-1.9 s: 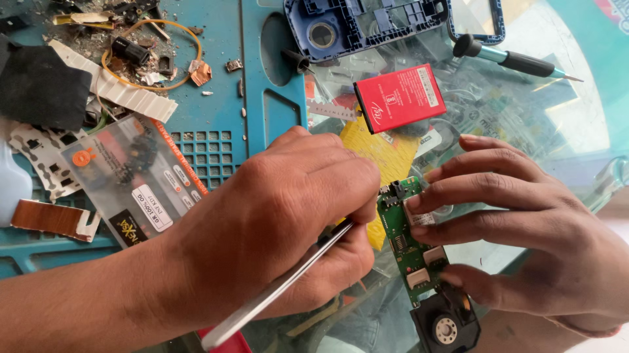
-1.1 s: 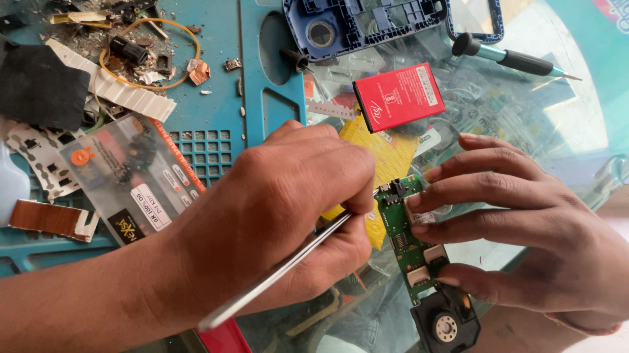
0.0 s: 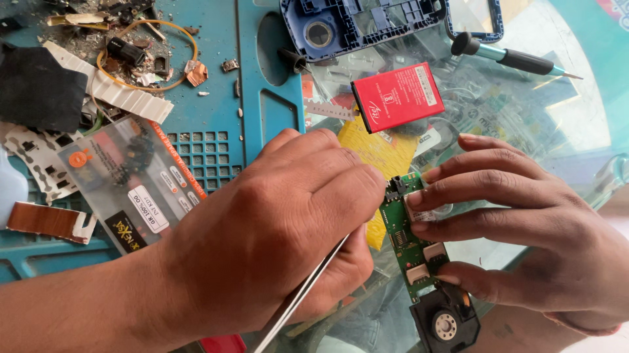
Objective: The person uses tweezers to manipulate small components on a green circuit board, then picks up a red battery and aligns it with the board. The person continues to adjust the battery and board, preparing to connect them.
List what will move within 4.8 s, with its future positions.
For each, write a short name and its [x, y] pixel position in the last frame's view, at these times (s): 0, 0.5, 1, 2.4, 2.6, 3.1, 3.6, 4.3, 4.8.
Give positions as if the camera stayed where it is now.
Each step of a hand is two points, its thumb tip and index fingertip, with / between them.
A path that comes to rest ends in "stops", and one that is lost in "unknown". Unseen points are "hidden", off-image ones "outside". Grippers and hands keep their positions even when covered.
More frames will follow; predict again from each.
left hand: [349, 234]/[369, 202] [351, 230]/[368, 201] [356, 236]/[373, 204] [358, 237]/[373, 212] [360, 241]/[372, 216] [355, 243]/[371, 220] [358, 241]/[370, 218] [354, 241]/[369, 221] [356, 238]/[374, 213]

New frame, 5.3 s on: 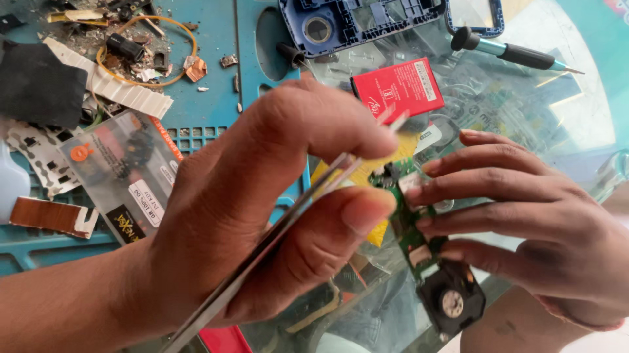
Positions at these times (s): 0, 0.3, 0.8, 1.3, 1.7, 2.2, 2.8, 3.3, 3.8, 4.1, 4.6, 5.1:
metal tweezers: [280, 230] [279, 228] [309, 222] [312, 212] [314, 224] [299, 198] [303, 225] [307, 211] [313, 211] [319, 216] [317, 220] [321, 231]
green circuit board with black speaker: [427, 245] [426, 232] [434, 217] [441, 201] stops
left hand: [368, 207]/[358, 155] [377, 243]/[375, 168] [356, 189]/[361, 159] [313, 200]/[329, 186] [329, 206]/[333, 199] [331, 172]/[340, 155] [327, 195]/[344, 180] [333, 191]/[345, 178] [344, 180]/[356, 167] [345, 187]/[357, 180] [348, 191]/[361, 178] [346, 205]/[365, 193]
right hand: [446, 259]/[424, 223] [461, 307]/[425, 197] [479, 262]/[421, 213] [481, 237]/[458, 214] [466, 233]/[454, 195] [472, 224]/[466, 174] [384, 202]/[375, 163] [374, 189]/[371, 167] [379, 182]/[377, 161] [382, 184]/[373, 163] [383, 184]/[384, 166] [389, 194]/[395, 174]

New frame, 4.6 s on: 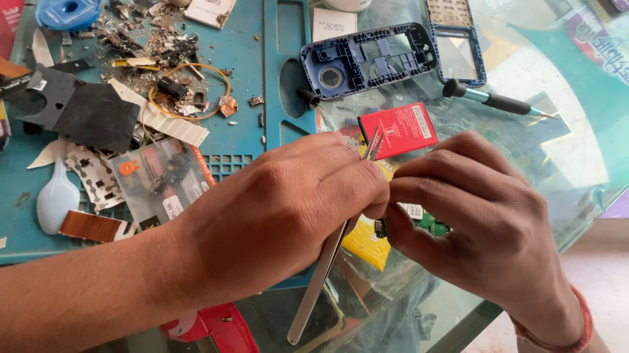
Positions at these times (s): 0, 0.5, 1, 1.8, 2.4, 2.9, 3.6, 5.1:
metal tweezers: [336, 233] [339, 243] [315, 229] [330, 255] [325, 260] [319, 257] [321, 261] [327, 262]
left hand: [361, 210]/[372, 199] [360, 223]/[375, 211] [399, 211]/[405, 169] [390, 225]/[397, 196] [378, 226]/[393, 190] [379, 211]/[386, 189] [381, 226]/[387, 190] [386, 222]/[389, 194]
right hand: [390, 208]/[390, 192] [396, 216]/[400, 198] [441, 173]/[441, 161] [431, 176]/[433, 166] [424, 179]/[432, 169] [423, 177]/[432, 171] [421, 180]/[429, 174] [427, 176]/[435, 167]

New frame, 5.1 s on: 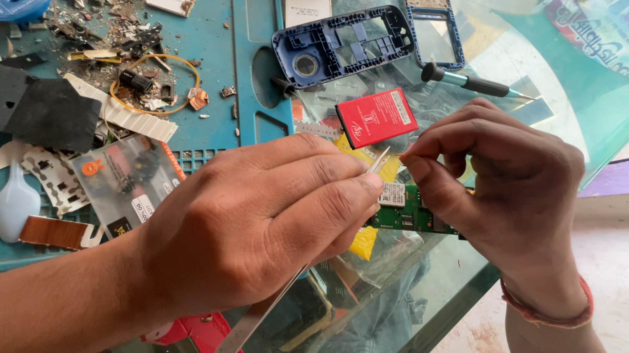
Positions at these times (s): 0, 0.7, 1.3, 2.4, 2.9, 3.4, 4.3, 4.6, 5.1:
metal tweezers: [307, 260] [305, 271] [311, 268] [291, 223] [325, 196] [325, 199] [327, 212] [330, 212] [326, 215]
tiny red wire: [398, 155] [394, 161] [403, 144] [396, 137] [392, 168] [381, 176] hidden hidden [383, 170]
left hand: [368, 213]/[369, 183] [361, 228]/[374, 190] [374, 227]/[381, 195] [390, 224]/[376, 166] [347, 190]/[380, 140] [356, 187]/[373, 147] [354, 199]/[370, 163] [354, 205]/[377, 170] [343, 196]/[367, 158]
right hand: [410, 162]/[418, 152] [410, 167]/[417, 160] [419, 153]/[423, 145] [413, 147]/[422, 135] [405, 176]/[406, 159] [392, 186]/[400, 170] [384, 198]/[385, 177] [382, 197]/[382, 177] [392, 185]/[394, 170]

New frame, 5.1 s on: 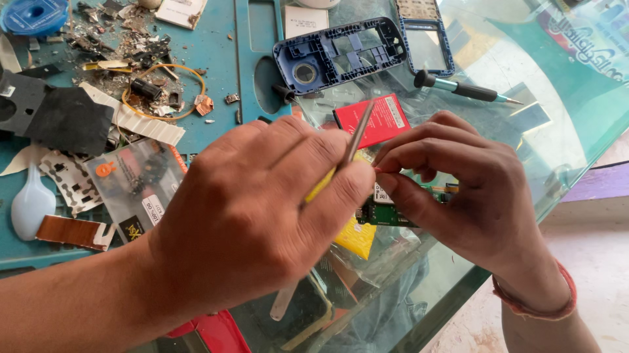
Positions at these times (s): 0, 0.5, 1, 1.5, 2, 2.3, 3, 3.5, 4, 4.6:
metal tweezers: [322, 212] [320, 221] [303, 233] [305, 229] [303, 223] [283, 273] [264, 266] [273, 259] stops
tiny red wire: [376, 170] [367, 174] [358, 178] hidden hidden hidden [353, 192] [355, 186] [359, 188] [359, 190]
left hand: [338, 195]/[359, 157] [369, 202]/[357, 157] [346, 192]/[342, 176] [336, 210]/[325, 201] [316, 196]/[327, 170] [339, 239]/[343, 212] [316, 244]/[326, 216] [318, 237]/[335, 212] [320, 233]/[337, 208] [331, 233]/[339, 210]
right hand: [386, 185]/[388, 170] [380, 181]/[385, 172] [358, 180]/[368, 174] [380, 240]/[406, 169] [404, 244]/[403, 183] [405, 240]/[397, 179] [411, 230]/[408, 174] [408, 236]/[405, 172] [396, 287]/[365, 178] [389, 282]/[366, 188]

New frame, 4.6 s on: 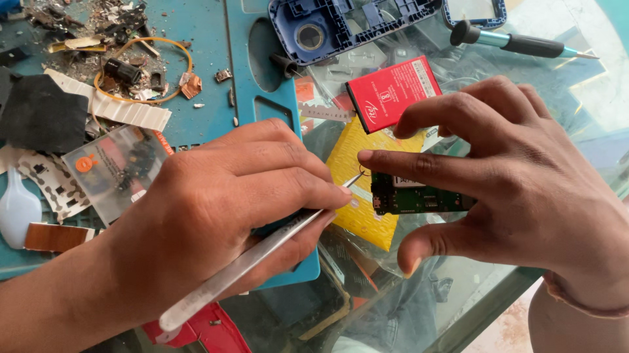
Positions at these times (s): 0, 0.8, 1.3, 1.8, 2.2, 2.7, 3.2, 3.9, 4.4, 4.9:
metal tweezers: [260, 251] [281, 290] [279, 288] [285, 288] [291, 289] [297, 291] [301, 293] [306, 292] [307, 295] [309, 297]
green circuit board with black speaker: [447, 189] [441, 179] [430, 174] [429, 176] [430, 176] [428, 176] [429, 177] [431, 178] [433, 179] [437, 178]
tiny red wire: [363, 171] [368, 184] [353, 182] [353, 184] [358, 185] [356, 184] [359, 185] [365, 184] [367, 185] [374, 187]
left hand: [329, 222]/[337, 196] [323, 269]/[349, 218] [313, 284]/[330, 235] [322, 281]/[328, 243] [325, 278]/[336, 243] [326, 273]/[339, 241] [330, 277]/[347, 243] [344, 267]/[352, 239] [347, 272]/[360, 244] [342, 284]/[359, 244]
right hand: [400, 274]/[373, 166] [421, 219]/[411, 149] [408, 216]/[403, 150] [409, 216]/[400, 152] [409, 218]/[402, 156] [410, 219]/[399, 154] [405, 221]/[399, 156] [408, 217]/[400, 155] [408, 216]/[403, 156] [410, 216]/[406, 161]

